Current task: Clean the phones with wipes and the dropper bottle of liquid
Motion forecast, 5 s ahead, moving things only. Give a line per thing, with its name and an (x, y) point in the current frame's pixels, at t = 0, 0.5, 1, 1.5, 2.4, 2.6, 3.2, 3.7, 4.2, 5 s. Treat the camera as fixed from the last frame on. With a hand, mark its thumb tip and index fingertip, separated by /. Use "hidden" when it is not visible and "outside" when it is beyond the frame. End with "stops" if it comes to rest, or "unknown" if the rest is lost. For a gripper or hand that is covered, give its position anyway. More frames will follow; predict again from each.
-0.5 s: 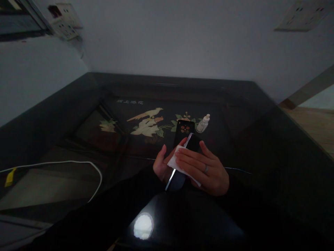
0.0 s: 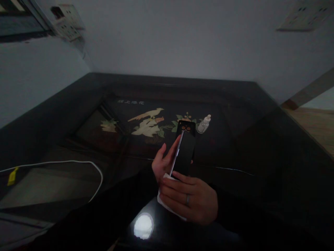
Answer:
dark blue smartphone: (181, 160) (181, 165) (183, 172) (179, 164) (175, 160) (174, 157) (170, 149) (175, 153) (176, 160) (175, 173)
white wipe: (169, 195) (181, 163) (193, 151) (199, 140) (167, 178) (179, 175) (174, 178) (173, 189) (180, 179) (194, 148)
left hand: (166, 143)/(181, 139) (166, 147)/(187, 145) (178, 157)/(190, 148) (173, 152)/(178, 140) (162, 145)/(175, 140) unknown
right hand: (172, 205)/(160, 196) (186, 174)/(175, 162) (198, 156)/(186, 146) (203, 144)/(194, 138) (177, 187)/(163, 178) (187, 186)/(174, 175) (183, 183)/(171, 178) (184, 191)/(169, 187) (187, 183)/(173, 181) (201, 164)/(192, 147)

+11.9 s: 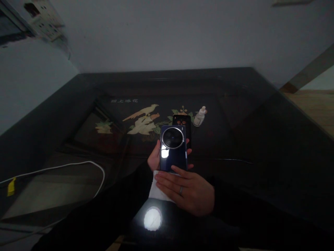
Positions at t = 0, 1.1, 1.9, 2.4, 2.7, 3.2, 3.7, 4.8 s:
dark blue smartphone: (173, 155) (174, 157) (172, 154) (175, 160) (176, 162) (178, 167) (178, 168) (180, 170)
white wipe: (162, 186) (179, 163) (182, 182) (191, 150) (189, 152) (189, 141) (189, 142) (192, 133)
right hand: (172, 197)/(158, 185) (188, 172)/(176, 161) (192, 195)/(178, 180) (196, 160)/(186, 146) (196, 162)/(185, 148) (199, 151)/(186, 139) (197, 144)/(183, 141) (192, 133)/(185, 135)

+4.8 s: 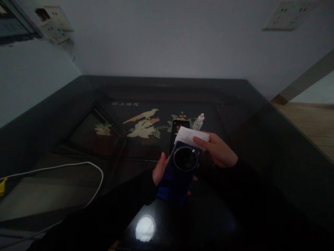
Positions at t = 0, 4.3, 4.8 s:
dark blue smartphone: (180, 172) hidden (173, 162)
white wipe: (192, 137) (181, 145) (173, 155)
right hand: (192, 137)/(185, 138) (187, 153)/(177, 144) (177, 164)/(169, 154)

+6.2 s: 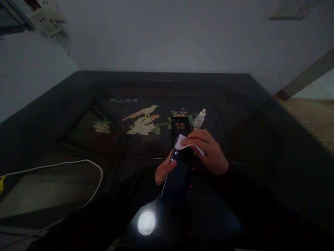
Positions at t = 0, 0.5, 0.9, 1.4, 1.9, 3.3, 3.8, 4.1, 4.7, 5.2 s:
dark blue smartphone: (179, 172) (178, 174) (177, 174) (178, 173) (178, 168) (175, 154) (186, 178) (186, 178) (187, 177) (185, 175)
white wipe: (185, 144) (185, 146) (185, 150) (186, 145) (192, 139) (196, 157) (196, 148) (194, 152) (192, 158) (192, 160)
left hand: (176, 161)/(180, 145) (177, 164)/(181, 148) (176, 162)/(184, 150) (179, 167)/(179, 146) (190, 179)/(175, 140) (189, 186)/(165, 130) (185, 179)/(179, 143) (185, 176)/(180, 143) (197, 182)/(180, 141) (202, 189)/(174, 138)
right hand: (192, 146)/(182, 145) (189, 150)/(181, 148) (187, 156)/(179, 151) (190, 149)/(182, 145) (198, 140)/(186, 142) (201, 142)/(188, 150) (196, 149)/(188, 144) (192, 156)/(184, 154) (188, 161)/(185, 161) (188, 165)/(187, 165)

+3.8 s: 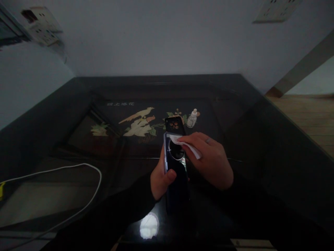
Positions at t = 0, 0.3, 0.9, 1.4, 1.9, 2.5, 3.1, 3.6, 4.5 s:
dark blue smartphone: (176, 172) (177, 172) (177, 171) (175, 169) (174, 170) (174, 174) (170, 182) (161, 170) (158, 168)
white wipe: (184, 144) (182, 147) (181, 154) (182, 156) (184, 159) (184, 158) (185, 166) (205, 136) (188, 140)
left hand: (173, 171)/(171, 141) (174, 169)/(172, 141) (184, 174)/(172, 139) (189, 180)/(166, 137) (195, 191)/(169, 138) (190, 186)/(169, 138) (166, 150)/(189, 145) (152, 134)/(185, 147) (150, 134)/(183, 141)
right hand: (185, 145)/(177, 141) (181, 151)/(174, 150) (178, 156)/(175, 157) (178, 160)/(177, 160) (178, 160)/(184, 160) (179, 162)/(181, 163) (189, 170)/(187, 172) (208, 141)/(205, 141) (191, 143)/(181, 137)

